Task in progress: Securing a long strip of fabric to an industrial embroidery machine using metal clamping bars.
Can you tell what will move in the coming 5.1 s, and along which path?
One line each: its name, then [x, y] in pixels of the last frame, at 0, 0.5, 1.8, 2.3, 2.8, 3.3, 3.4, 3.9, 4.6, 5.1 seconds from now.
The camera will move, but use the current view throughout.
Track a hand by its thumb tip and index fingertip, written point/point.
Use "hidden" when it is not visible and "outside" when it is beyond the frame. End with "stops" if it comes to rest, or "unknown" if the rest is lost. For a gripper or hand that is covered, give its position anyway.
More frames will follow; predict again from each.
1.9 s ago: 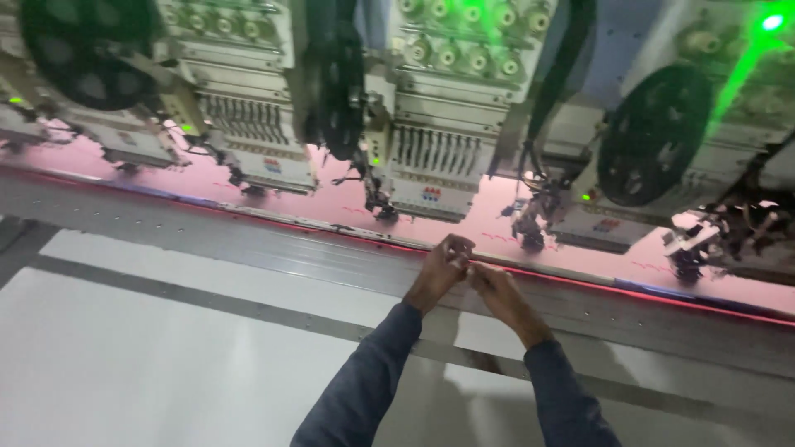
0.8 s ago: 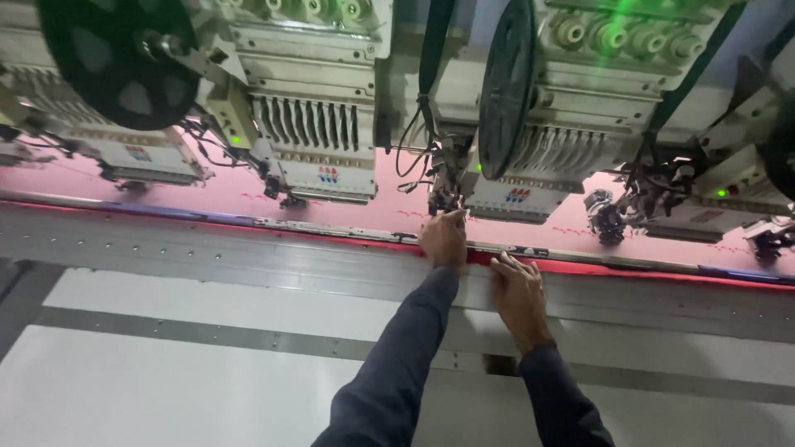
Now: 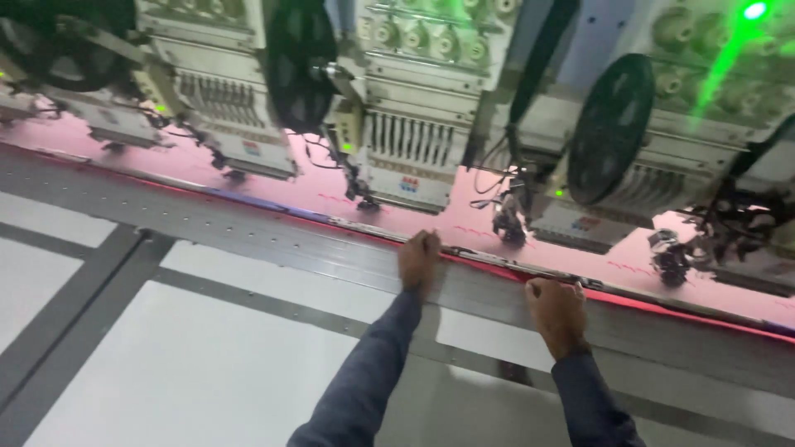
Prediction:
thin white thread: hidden hidden hidden hidden hidden [235, 170] [236, 168] [247, 173] [221, 187] [195, 175]
left hand: [437, 234]/[434, 245] [364, 209]/[368, 208] [345, 265]/[351, 261] [355, 231]/[356, 225] [230, 183]/[232, 184] [242, 173]/[245, 172] [242, 173]/[243, 174] [252, 183]/[243, 174] [204, 199]/[209, 196] [214, 206]/[217, 208]
right hand: [527, 288]/[526, 290] [404, 248]/[398, 241] [366, 216]/[360, 226] [366, 199]/[371, 196] [298, 205]/[307, 200] [266, 209]/[266, 203] [267, 209]/[266, 202] [266, 208]/[266, 200] [244, 191]/[245, 187] [196, 150]/[205, 159]

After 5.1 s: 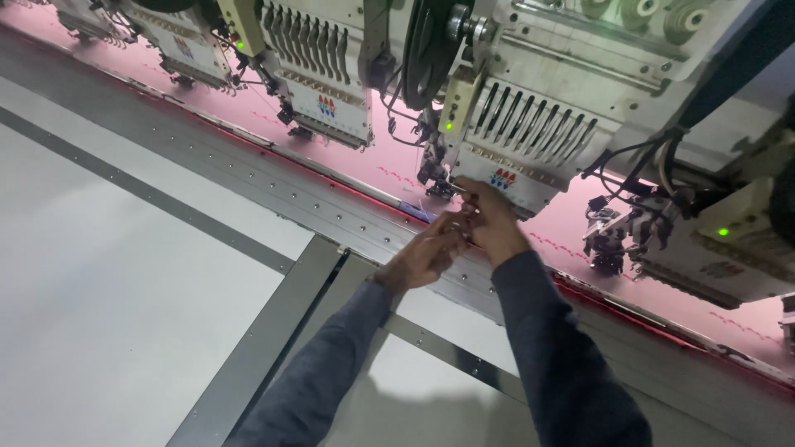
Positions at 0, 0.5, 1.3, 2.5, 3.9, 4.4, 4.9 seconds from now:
thin white thread: [445, 209] [429, 213] hidden hidden hidden hidden hidden
left hand: [460, 250]/[462, 253] [433, 222]/[429, 225] [553, 369]/[559, 369] unknown
right hand: [457, 180]/[461, 191] [453, 191]/[454, 180] [622, 368]/[606, 382] unknown

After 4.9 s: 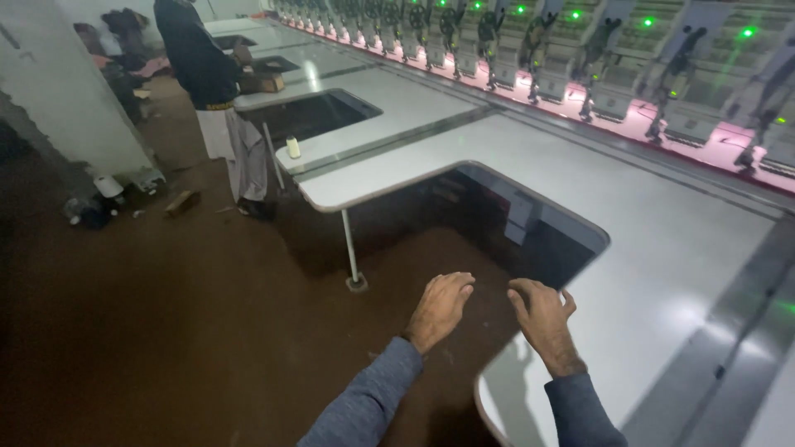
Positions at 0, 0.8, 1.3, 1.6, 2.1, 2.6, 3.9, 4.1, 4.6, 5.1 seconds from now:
left hand: [470, 289]/[474, 281] [495, 201]/[503, 195] [580, 189]/[590, 184] [634, 176]/[644, 172] [704, 162]/[713, 159] [764, 163]/[760, 168] [785, 181]/[784, 183] [784, 184]/[783, 186] [781, 189]/[783, 189] [773, 189]/[777, 186]
right hand: [508, 287]/[509, 283] [523, 210]/[522, 211] [608, 203]/[611, 202] [655, 189]/[657, 187] [722, 174]/[723, 173] [780, 175]/[780, 176] [782, 193]/[790, 191] [783, 194]/[788, 195] [790, 181]/[784, 184] outside

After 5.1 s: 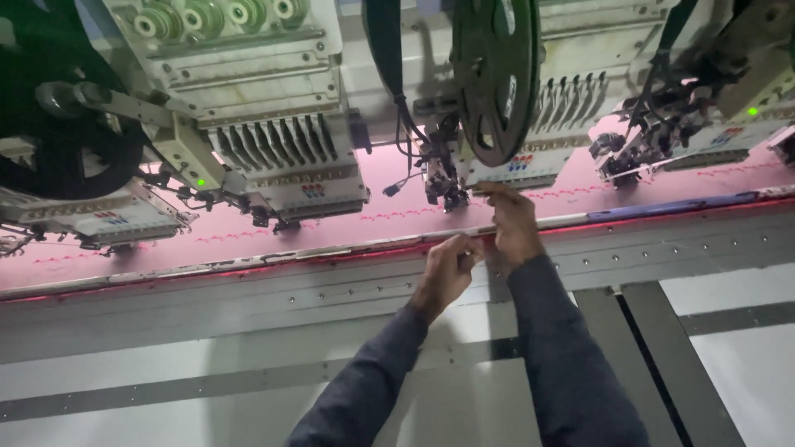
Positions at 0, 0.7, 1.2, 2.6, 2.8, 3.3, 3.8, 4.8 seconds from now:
thin white thread: [473, 223] [492, 215] [497, 216] [495, 219] [505, 224] [515, 235] [532, 233] [496, 243]
left hand: [478, 256]/[483, 256] [477, 244]/[483, 240] [479, 243]/[485, 240] [501, 239]/[513, 242] [497, 239]/[510, 243] [505, 224]/[520, 224] [549, 306]/[547, 316] [490, 264]/[493, 268]
right hand: [491, 199]/[480, 185] [518, 191]/[519, 190] [516, 197]/[534, 190] [508, 199]/[508, 199] [516, 205]/[529, 205] [523, 267]/[533, 252] [526, 208]/[519, 211] [502, 220]/[503, 227]

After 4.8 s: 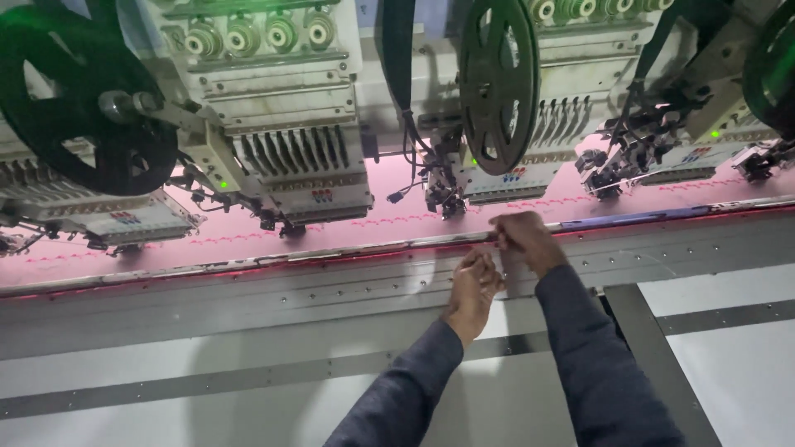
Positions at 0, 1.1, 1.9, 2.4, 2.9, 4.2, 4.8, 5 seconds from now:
left hand: [484, 261]/[487, 264] [275, 240]/[273, 238] [189, 275]/[198, 273] [84, 273]/[86, 264] [108, 249]/[110, 243] outside [12, 266]/[9, 263] outside/[4, 272]
right hand: [494, 223]/[495, 229] [339, 264]/[345, 256] [332, 266]/[348, 267] [194, 285]/[211, 283] [143, 300]/[153, 285] [46, 286]/[41, 280] [20, 263]/[19, 262] [10, 262]/[25, 262]

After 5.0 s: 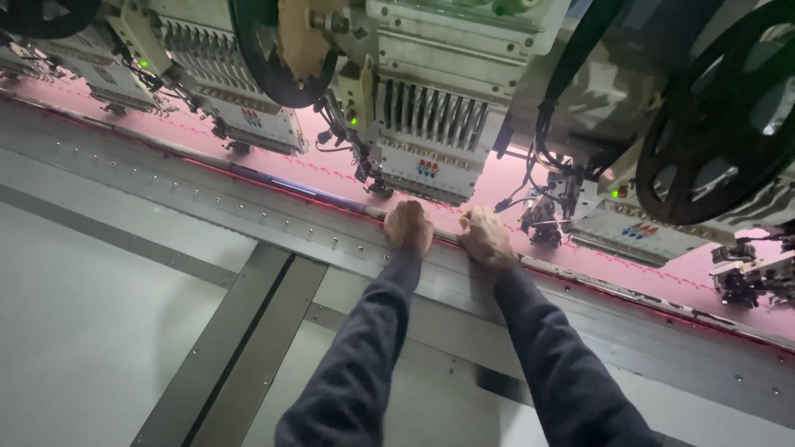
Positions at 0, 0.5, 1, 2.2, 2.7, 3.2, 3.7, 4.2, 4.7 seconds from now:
thin white thread: hidden hidden [386, 187] [370, 205] [384, 216] [377, 206] hidden hidden hidden
left hand: [422, 211]/[420, 217] [405, 217]/[411, 215] [385, 192]/[384, 186] [380, 208]/[381, 200] [372, 232]/[375, 232] [371, 221]/[372, 219] [399, 230]/[405, 231] [545, 344]/[561, 346] outside
right hand: [463, 221]/[463, 222] [460, 218]/[461, 207] [455, 214]/[455, 217] [449, 223]/[448, 222] [394, 204]/[390, 204] [383, 181]/[383, 187] [400, 239]/[389, 262] [611, 371]/[590, 380] outside

